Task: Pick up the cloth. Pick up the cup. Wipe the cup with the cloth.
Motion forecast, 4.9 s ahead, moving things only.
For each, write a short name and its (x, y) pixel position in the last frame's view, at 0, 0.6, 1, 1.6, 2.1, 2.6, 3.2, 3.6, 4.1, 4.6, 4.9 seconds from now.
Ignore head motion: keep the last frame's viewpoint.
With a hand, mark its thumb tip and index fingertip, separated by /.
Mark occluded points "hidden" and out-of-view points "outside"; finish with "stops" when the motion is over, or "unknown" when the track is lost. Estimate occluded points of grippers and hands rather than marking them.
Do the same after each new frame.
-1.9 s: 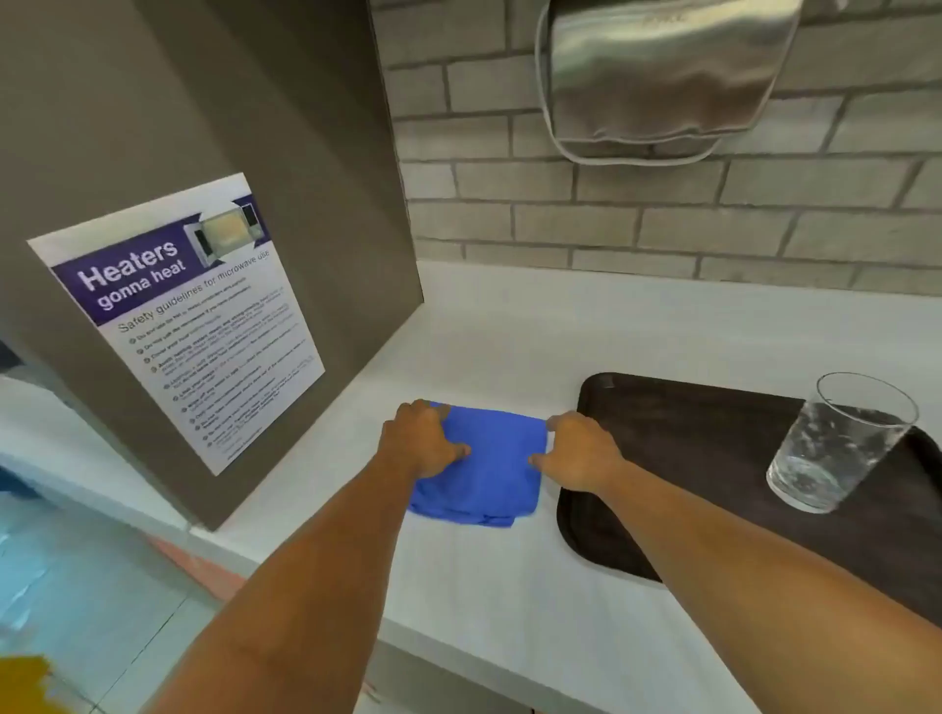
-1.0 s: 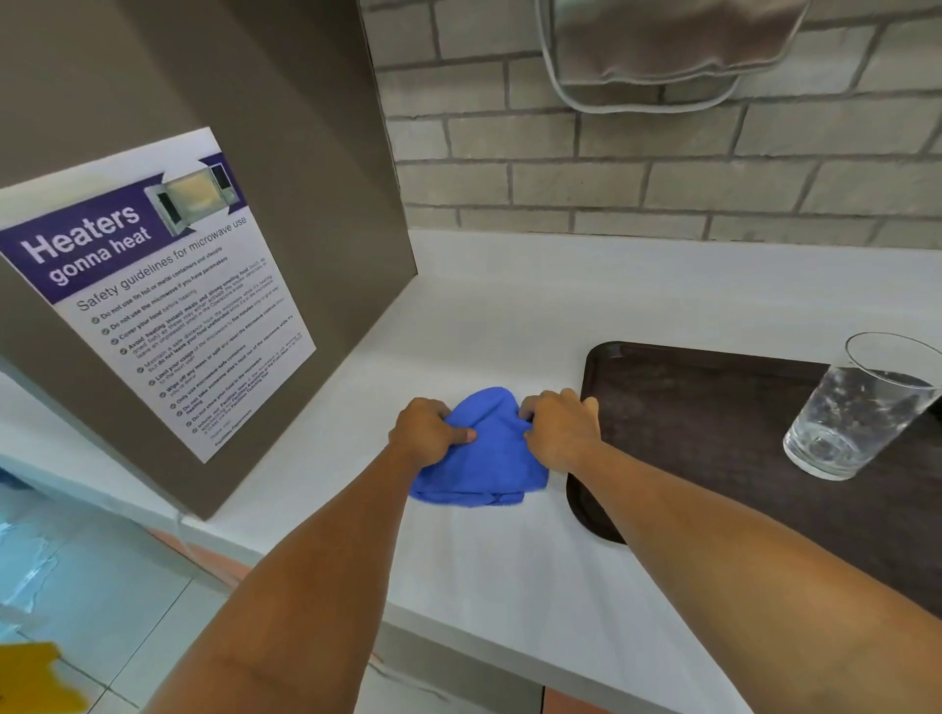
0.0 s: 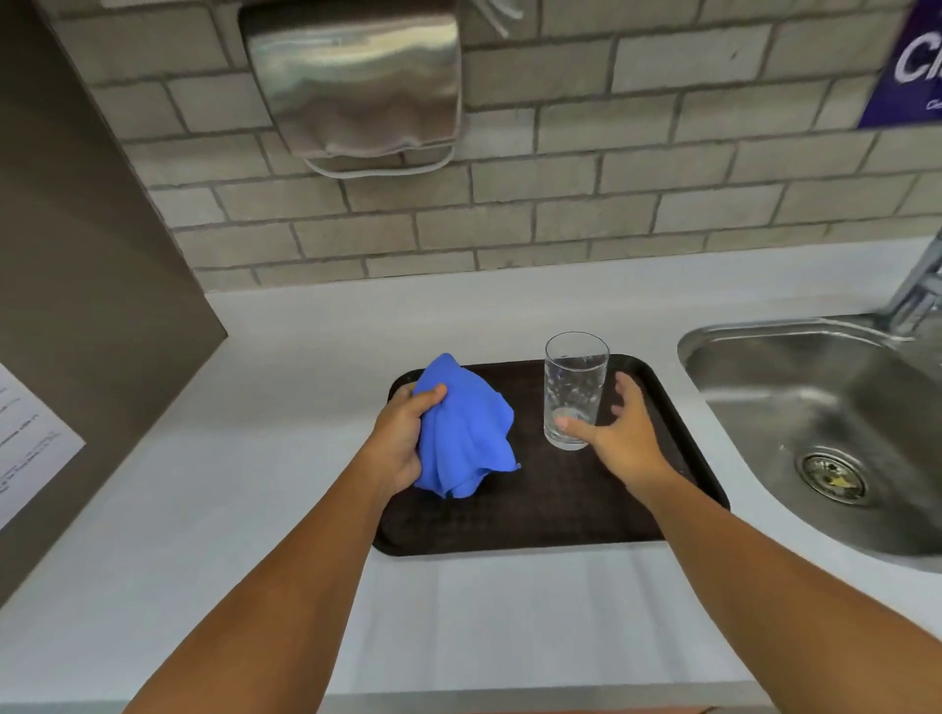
blue cloth: (464, 427) (466, 411) (481, 333) (504, 331) (511, 347) (519, 365) (495, 367) (493, 373) (487, 374) (490, 373) (504, 367)
clear drinking glass: (574, 392) (566, 385) (549, 332) (544, 324) (547, 336) (556, 351) (535, 350) (526, 348) (523, 349) (526, 350) (530, 344)
left hand: (447, 389)/(443, 387) (441, 358)/(455, 374) (463, 278)/(479, 285) (517, 262)/(499, 233) (512, 277)/(501, 264) (528, 303)/(520, 304) (489, 294)/(497, 331) (475, 305)/(489, 342) (469, 305)/(491, 343) (470, 302)/(480, 310) (493, 300)/(496, 304)
right hand: (553, 424)/(608, 376) (547, 395)/(560, 375) (551, 324)/(538, 326) (542, 289)/(502, 316) (548, 300)/(515, 334) (546, 319)/(533, 349) (549, 313)/(518, 342) (542, 313)/(505, 344) (555, 314)/(523, 346) (522, 320)/(522, 328) (530, 311)/(515, 331)

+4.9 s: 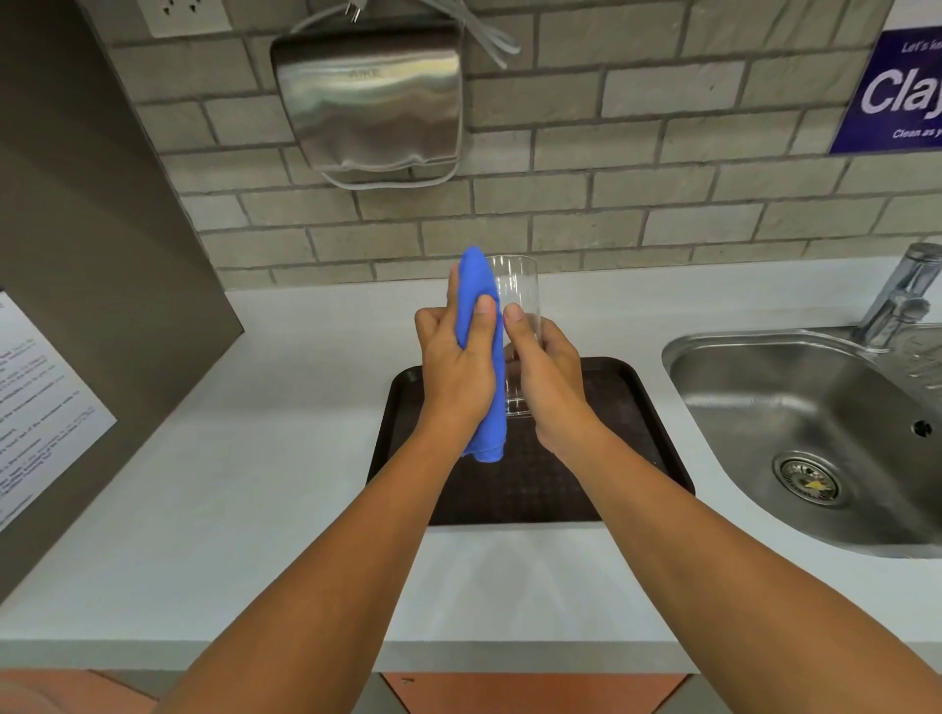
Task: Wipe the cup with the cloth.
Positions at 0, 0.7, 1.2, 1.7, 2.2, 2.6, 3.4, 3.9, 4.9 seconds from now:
blue cloth: (487, 355) (470, 360) (474, 360) (467, 359) (468, 360) (478, 353) (465, 368) (464, 377) (484, 359)
left hand: (478, 297)/(483, 301) (459, 288)/(476, 329) (462, 300)/(470, 313) (458, 291)/(475, 320) (456, 292)/(478, 322) (469, 289)/(475, 318) (452, 299)/(469, 336) (445, 311)/(467, 344) (484, 298)/(494, 301)
right hand: (511, 307)/(501, 326) (538, 305)/(488, 330) (500, 313)/(493, 334) (506, 314)/(483, 342) (513, 307)/(486, 342) (496, 310)/(497, 337) (513, 306)/(471, 344) (519, 311)/(501, 349) (493, 321)/(480, 348)

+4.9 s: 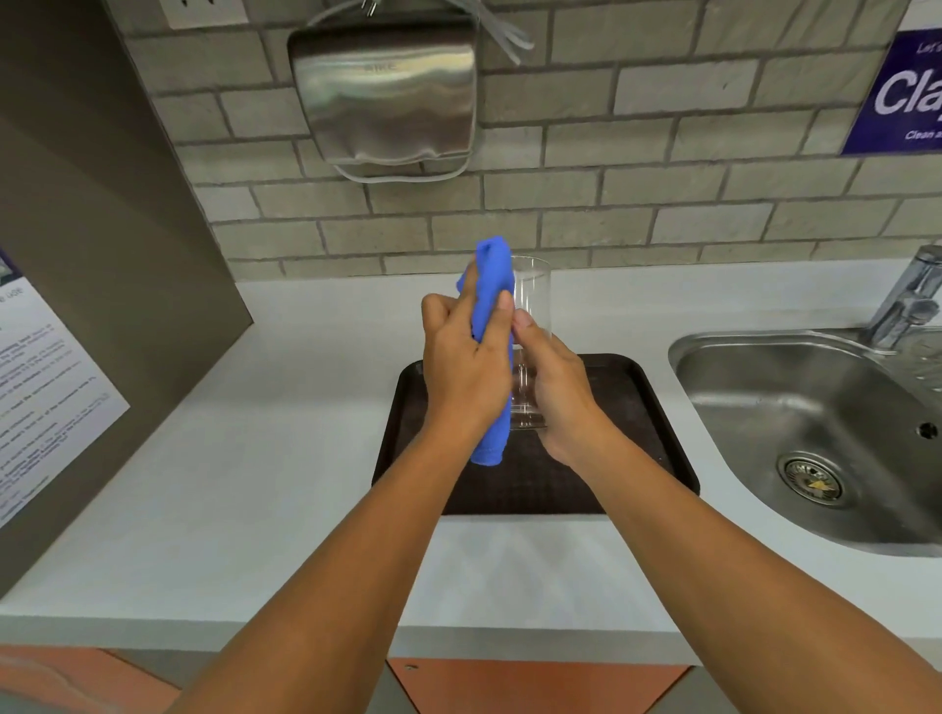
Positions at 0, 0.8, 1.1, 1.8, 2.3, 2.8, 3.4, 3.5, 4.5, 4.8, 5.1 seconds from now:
blue cloth: (496, 350) (474, 360) (487, 347) (473, 368) (492, 365) (475, 370) (471, 377) (471, 374) (469, 355) (462, 391) (474, 367)
clear drinking glass: (524, 343) (507, 339) (516, 338) (514, 346) (523, 353) (514, 350) (508, 346) (501, 346) (506, 343) (501, 352) (509, 357)
left hand: (497, 290)/(507, 294) (453, 294)/(472, 321) (482, 289)/(491, 298) (460, 298)/(486, 331) (488, 308)/(485, 283) (461, 300)/(482, 329) (449, 309)/(477, 334) (443, 309)/(472, 332) (456, 293)/(474, 312) (449, 316)/(470, 353) (461, 304)/(477, 322)
right hand: (506, 312)/(491, 340) (501, 307)/(499, 330) (505, 306)/(491, 348) (526, 316)/(499, 345) (504, 322)/(502, 346) (519, 315)/(486, 346) (523, 310)/(505, 345) (522, 312)/(498, 344) (504, 319)/(473, 339) (509, 327)/(470, 353) (503, 333)/(475, 350)

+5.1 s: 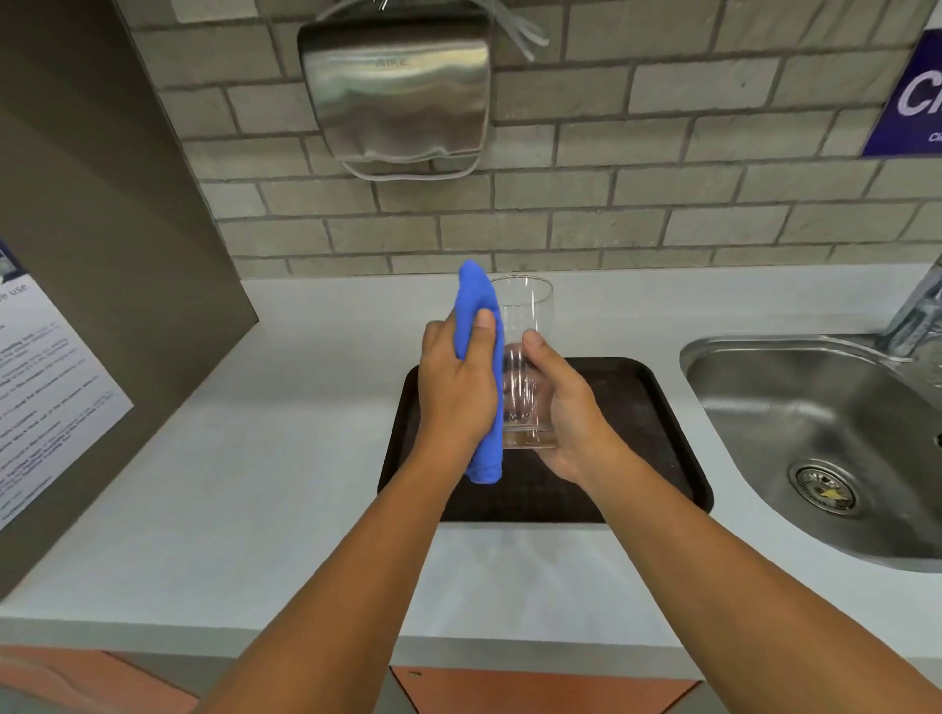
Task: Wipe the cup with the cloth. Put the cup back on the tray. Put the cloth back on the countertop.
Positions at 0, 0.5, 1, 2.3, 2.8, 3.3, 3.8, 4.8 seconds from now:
blue cloth: (487, 372) (497, 357) (489, 391) (435, 417) (419, 429) (412, 434) (413, 426) (339, 429)
clear drinking glass: (523, 362) (528, 349) (530, 350) (556, 379) (547, 381) stops
left hand: (475, 308)/(491, 327) (496, 299)/(496, 284) (474, 314)/(497, 349) (410, 355)/(427, 368) (390, 368)/(407, 381) (385, 374)/(403, 383) (390, 370)/(406, 373) (330, 390)/(319, 392)
right hand: (518, 338)/(486, 354) (509, 324)/(499, 355) (527, 323)/(500, 349) (529, 381)/(567, 360) (521, 389)/(561, 366) (514, 400)/(555, 371) (531, 399)/(559, 405) (361, 389)/(369, 378)

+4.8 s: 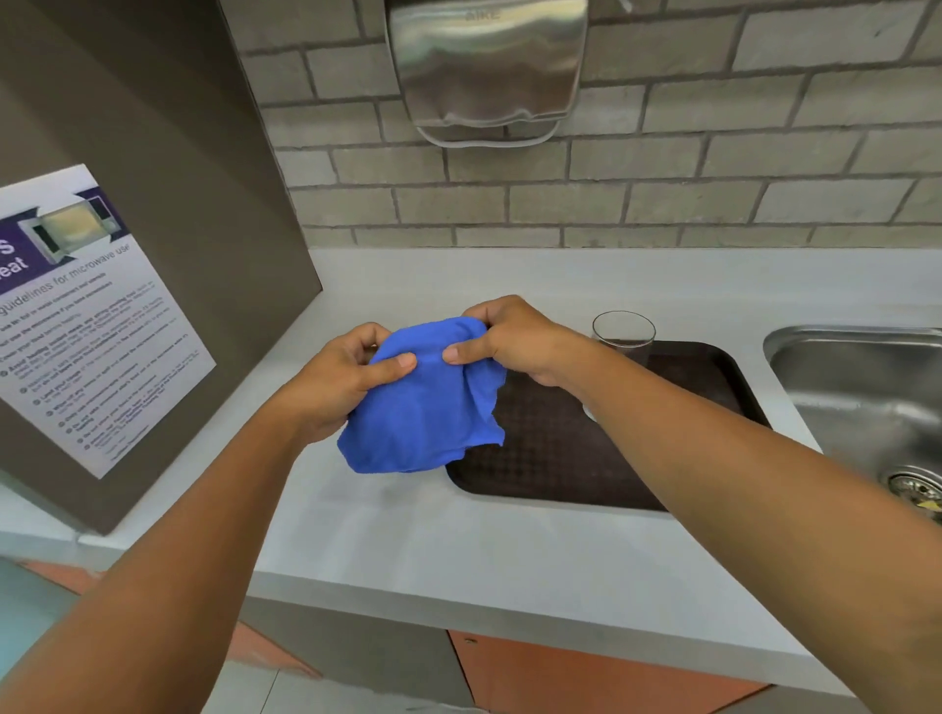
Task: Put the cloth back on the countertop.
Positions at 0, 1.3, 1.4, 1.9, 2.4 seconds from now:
blue cloth: (424, 397) (373, 433) (377, 430) (379, 438) (384, 437)
left hand: (415, 358)/(402, 360) (329, 389)/(327, 381) (332, 383)/(334, 379) (359, 400)/(354, 378) (372, 420)/(356, 390)
right hand: (442, 359)/(452, 348) (416, 407)/(421, 384) (421, 402)/(426, 375) (392, 446)/(415, 390) (398, 462)/(416, 383)

